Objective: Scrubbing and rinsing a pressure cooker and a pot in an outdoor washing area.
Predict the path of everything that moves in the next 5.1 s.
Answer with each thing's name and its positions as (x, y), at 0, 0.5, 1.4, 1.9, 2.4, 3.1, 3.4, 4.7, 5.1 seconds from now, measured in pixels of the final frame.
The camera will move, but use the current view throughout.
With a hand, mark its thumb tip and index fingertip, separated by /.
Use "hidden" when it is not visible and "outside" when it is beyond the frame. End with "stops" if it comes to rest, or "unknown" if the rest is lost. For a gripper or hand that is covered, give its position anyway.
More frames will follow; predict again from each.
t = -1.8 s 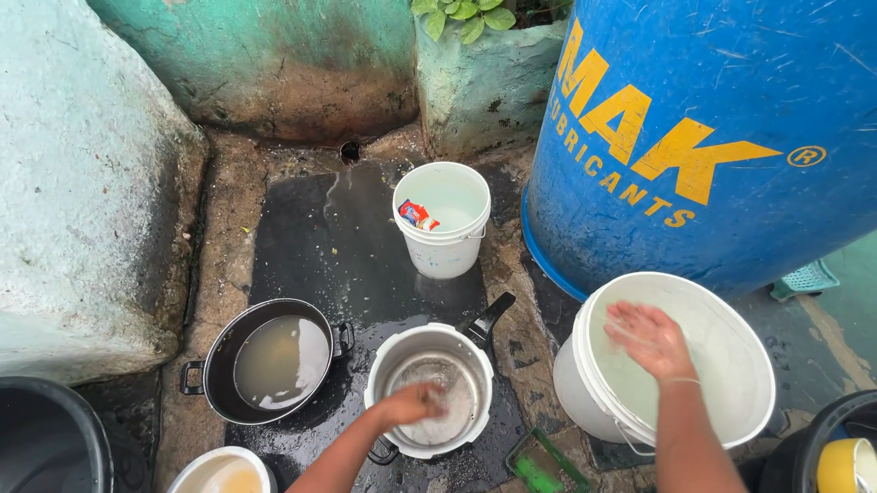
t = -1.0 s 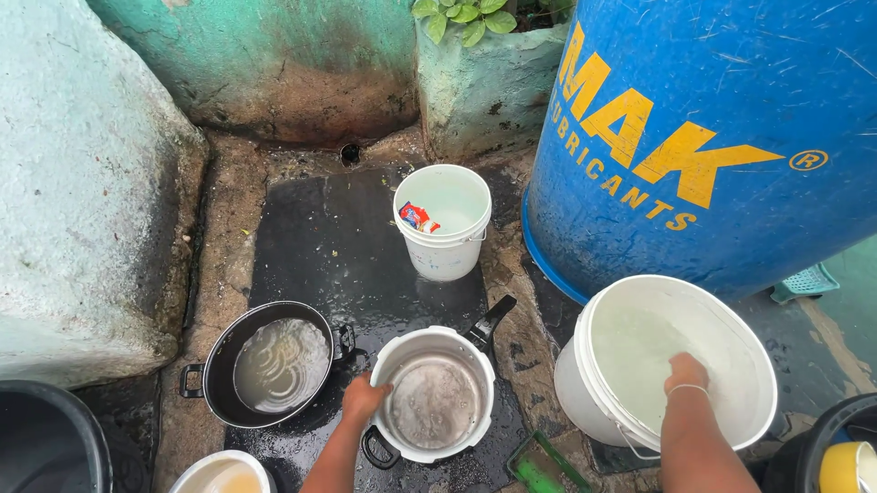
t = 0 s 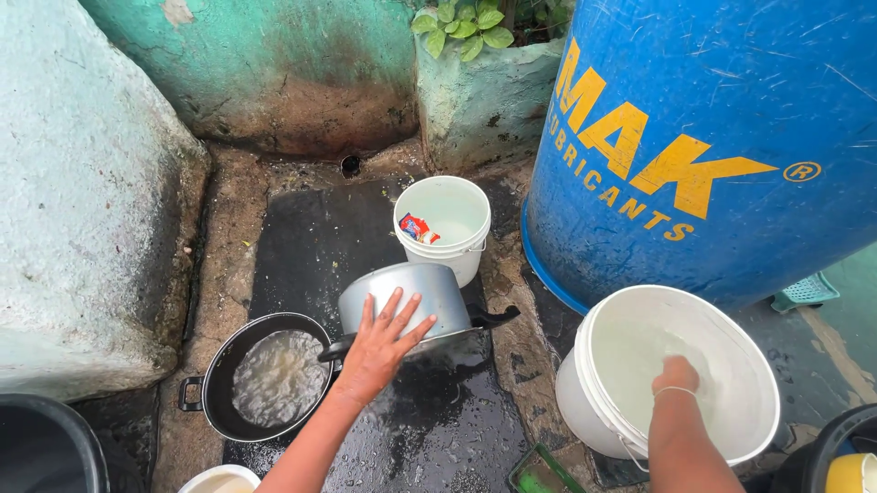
silver pressure cooker: (407, 315) (425, 319) (433, 396) (396, 399) (349, 370) (251, 288) (233, 322) (298, 411) (283, 418)
small white bucket: (443, 229) (443, 229) (443, 229) (443, 229) (444, 228) (467, 314) (471, 395) (468, 412) (468, 412)
left hand: (393, 346)/(434, 315) (409, 349)/(454, 328) (396, 366)/(407, 332) (362, 398)/(389, 355) (319, 372)/(359, 339) (216, 341)/(244, 307) (197, 370)/(217, 338) (250, 380)/(266, 338) (280, 393)/(306, 358)
right hand: (660, 350)/(658, 348) (525, 297)/(505, 292) (456, 344)/(437, 348) (461, 276)/(455, 238) (448, 266)/(458, 248) (465, 364)/(489, 360) (456, 429)/(487, 446) (467, 364)/(454, 362) (385, 332)/(375, 324)

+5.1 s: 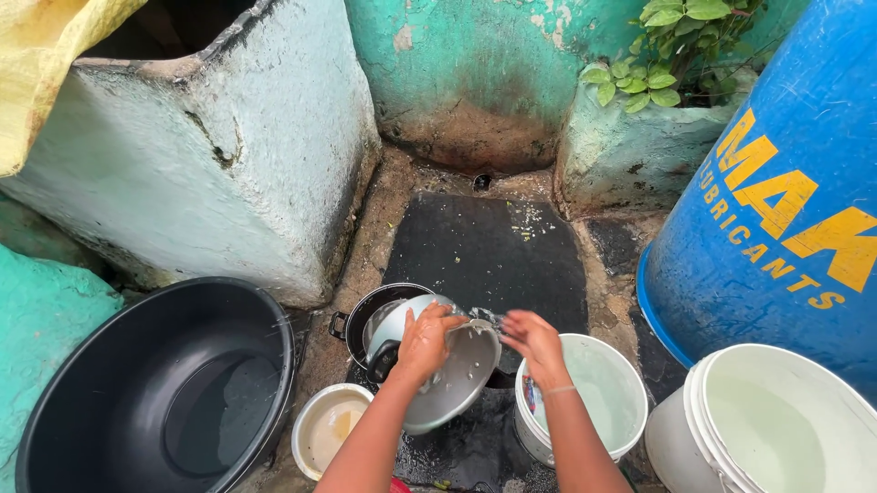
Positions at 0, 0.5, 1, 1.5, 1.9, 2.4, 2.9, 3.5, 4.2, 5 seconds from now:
silver pressure cooker: (436, 363) (442, 334) (453, 271) (469, 247) (445, 340) (441, 350) (448, 329) (490, 276) (488, 284) (442, 346)
left hand: (438, 343)/(461, 322) (426, 324)/(457, 299) (441, 292)/(471, 271) (460, 290)/(490, 272) (429, 314)/(459, 289) (433, 325)/(461, 301) (452, 324)/(478, 309) (494, 314)/(523, 297) (492, 315)/(521, 292) (430, 323)/(456, 295)
right hand: (518, 321)/(509, 312) (530, 341)/(513, 335) (528, 345)/(519, 337) (563, 380)/(560, 380) (582, 367)/(568, 360) (582, 382)/(581, 380) (523, 302)/(505, 292) (517, 338)/(512, 311) (520, 347)/(514, 322) (524, 320)/(511, 311)

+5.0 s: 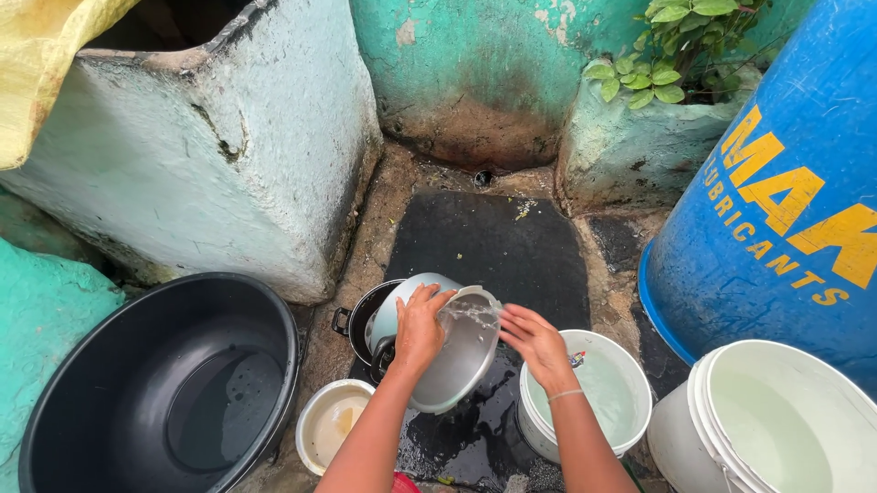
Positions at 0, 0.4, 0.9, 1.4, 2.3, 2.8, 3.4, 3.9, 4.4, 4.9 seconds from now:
silver pressure cooker: (438, 344) (436, 351) (440, 313) (485, 268) (470, 275) (431, 312) (446, 366) (427, 339) (456, 370) (431, 304)
left hand: (426, 321)/(453, 292) (425, 323)/(452, 299) (425, 315)/(459, 290) (479, 300)/(507, 281) (396, 276)/(421, 260) (371, 298)/(387, 294) (437, 317)/(436, 323) (381, 289)/(390, 311) (449, 314)/(450, 322) (372, 278)/(394, 294)
right hand: (521, 317)/(508, 308) (603, 390)/(590, 384) (535, 298)/(524, 277) (568, 309)/(574, 283) (528, 339)/(548, 341) (572, 365)/(567, 366) (481, 337)/(466, 331) (604, 400)/(596, 392) (459, 310)/(438, 308) (578, 379)/(575, 377)

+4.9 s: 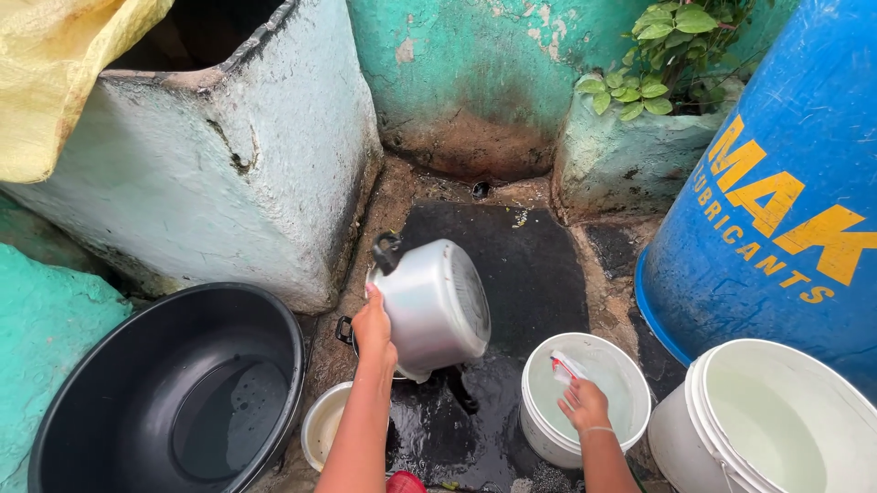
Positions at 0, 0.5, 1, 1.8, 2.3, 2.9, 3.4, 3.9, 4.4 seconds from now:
silver pressure cooker: (429, 308) (445, 338) (458, 349) (460, 397) (452, 421) (516, 331) (592, 320) (614, 336) (555, 337)
left hand: (371, 283)/(393, 299) (411, 296)/(423, 316) (429, 294)/(438, 318) (452, 402)/(457, 379) (467, 382)/(456, 365) (395, 298)/(407, 299) (457, 239)/(481, 248) (515, 289)/(551, 292) (487, 264)/(507, 285)
right hand: (577, 381)/(573, 379) (557, 338)/(544, 337) (538, 326)/(529, 314) (551, 354)/(534, 356) (467, 390)/(465, 403) (616, 334)/(583, 328) (714, 365)/(679, 342) (713, 377)/(686, 351) (751, 348)/(746, 343)

